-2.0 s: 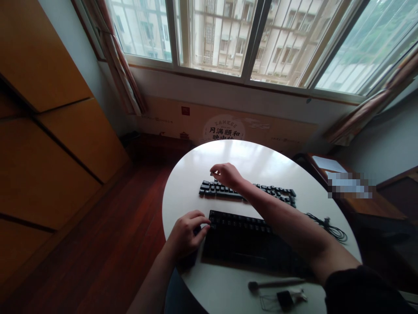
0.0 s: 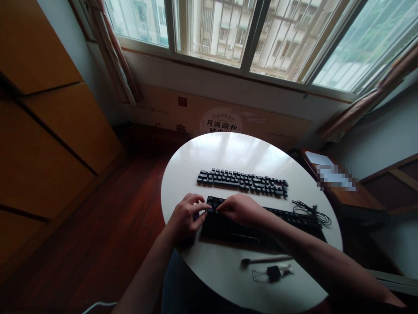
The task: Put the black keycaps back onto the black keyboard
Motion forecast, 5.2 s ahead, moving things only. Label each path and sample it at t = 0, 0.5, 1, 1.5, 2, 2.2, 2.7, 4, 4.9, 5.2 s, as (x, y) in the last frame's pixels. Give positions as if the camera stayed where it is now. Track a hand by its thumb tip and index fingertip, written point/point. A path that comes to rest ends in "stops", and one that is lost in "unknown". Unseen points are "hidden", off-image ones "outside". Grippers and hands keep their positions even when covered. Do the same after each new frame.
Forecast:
black keycap: (214, 170) (214, 170) (212, 167) (225, 208) (221, 212) (221, 211) (222, 212) hidden hidden hidden
black keycap: hidden hidden hidden (218, 170) (218, 170) (218, 170) (218, 170) (218, 165) (224, 213) (226, 211)
left hand: (205, 213)/(212, 209) (208, 218)/(216, 214) (209, 220)/(215, 214) (205, 209)/(210, 203) (204, 209)/(208, 201) (204, 210)/(209, 202) (204, 210)/(209, 203) (205, 212)/(215, 202) stops
right hand: (223, 211)/(217, 211) (217, 168)/(213, 168) (214, 167)/(210, 167) (230, 212)/(223, 211) (224, 214)/(220, 217) (225, 214)/(222, 217) (225, 220)/(222, 221) (221, 166)/(216, 164) (232, 217)/(225, 213) (233, 217)/(226, 213)

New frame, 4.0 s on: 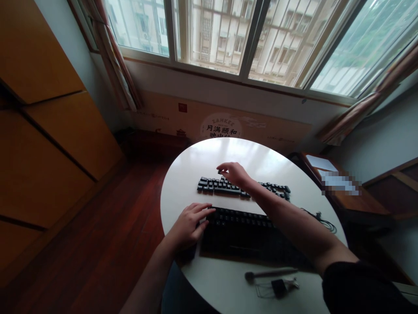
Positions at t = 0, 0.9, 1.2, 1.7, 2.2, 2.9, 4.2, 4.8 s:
black keycap: (219, 172) (226, 223) (228, 221) (229, 222) (227, 219) hidden hidden hidden
black keycap: hidden (223, 178) (223, 178) (223, 178) (223, 178) (222, 176) (236, 225) (237, 222)
right hand: (222, 172)/(217, 170) (234, 226)/(227, 223) (236, 226)/(228, 222) (231, 225)/(232, 228) (230, 217)/(228, 218) (225, 178)/(220, 177) (238, 228)/(234, 231) (240, 225)/(237, 225)

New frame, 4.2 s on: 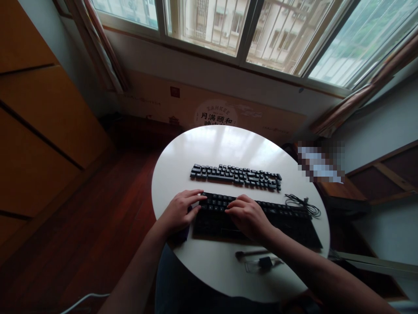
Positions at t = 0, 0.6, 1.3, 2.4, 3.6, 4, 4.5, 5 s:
black keycap: (221, 166) (221, 166) (221, 166) (221, 163) (232, 208) stops
left hand: (199, 207)/(207, 199) (199, 206)/(207, 199) (199, 206)/(207, 198) (198, 206)/(205, 194) (189, 193)/(189, 198) stops
right hand: (229, 213)/(225, 216) (231, 210)/(228, 210) (229, 212)/(228, 213) (223, 164)/(220, 164) (236, 211)/(231, 211) (234, 211)/(233, 212) (231, 168)/(228, 168) (226, 167)/(221, 166)

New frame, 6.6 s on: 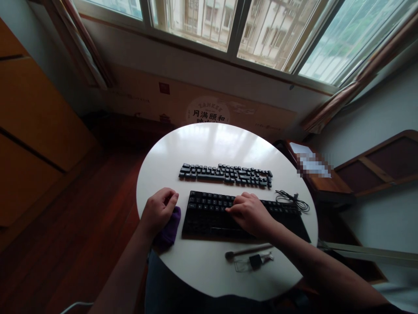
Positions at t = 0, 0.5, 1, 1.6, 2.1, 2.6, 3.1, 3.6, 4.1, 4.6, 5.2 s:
black keycap: (220, 165) (220, 165) (218, 164) (236, 204) (233, 208) stops
black keycap: hidden hidden hidden (224, 165) (224, 165) (224, 165) (222, 164) (241, 204) (238, 208) stops
right hand: (228, 212)/(230, 216) (238, 173)/(233, 172) (220, 166)/(216, 165) (240, 208)/(237, 208) (237, 209)/(236, 213) (231, 169)/(227, 170) (224, 164)/(220, 164) (244, 207)/(240, 206) (242, 211)/(238, 211) (242, 212)/(238, 210) (238, 171)/(234, 171)

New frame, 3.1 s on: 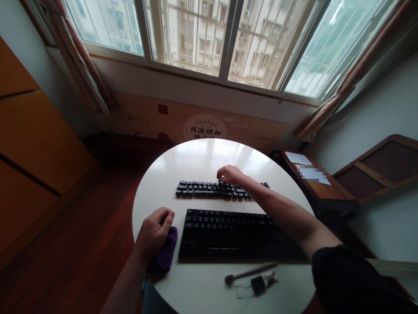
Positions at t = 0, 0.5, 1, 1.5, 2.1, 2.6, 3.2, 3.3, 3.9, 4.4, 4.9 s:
black keycap: (219, 179) (240, 220) (237, 224) stops
black keycap: hidden (225, 181) (225, 181) (225, 181) (225, 181) (224, 180) (258, 214) (259, 223) (244, 225) stops
right hand: (221, 179)/(218, 179) (243, 223)/(239, 222) (241, 228)/(238, 227) (241, 229)/(237, 227) (235, 185)/(231, 186) (227, 181)/(222, 181) (263, 218)/(261, 219) (265, 228)/(263, 230) (249, 227)/(247, 231) (249, 228)/(245, 231) (248, 227)/(244, 225)

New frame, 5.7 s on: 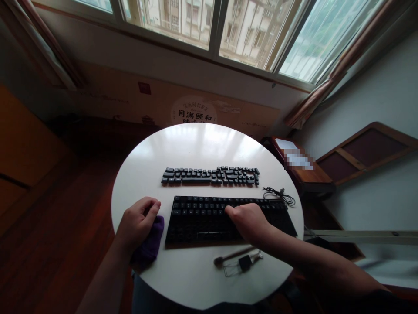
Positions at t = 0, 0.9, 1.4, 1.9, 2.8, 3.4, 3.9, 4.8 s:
black keycap: (219, 167) (218, 167) (216, 165) (238, 199) (236, 210) stops
black keycap: hidden hidden hidden (223, 168) (223, 168) (223, 168) (222, 168) (243, 210)
right hand: (240, 217)/(235, 219) (220, 168)/(218, 168) (217, 166)/(215, 164) (240, 201)/(236, 201) (239, 213)/(239, 216) (231, 166)/(228, 167) (223, 168)/(221, 167) (245, 213)/(242, 214)

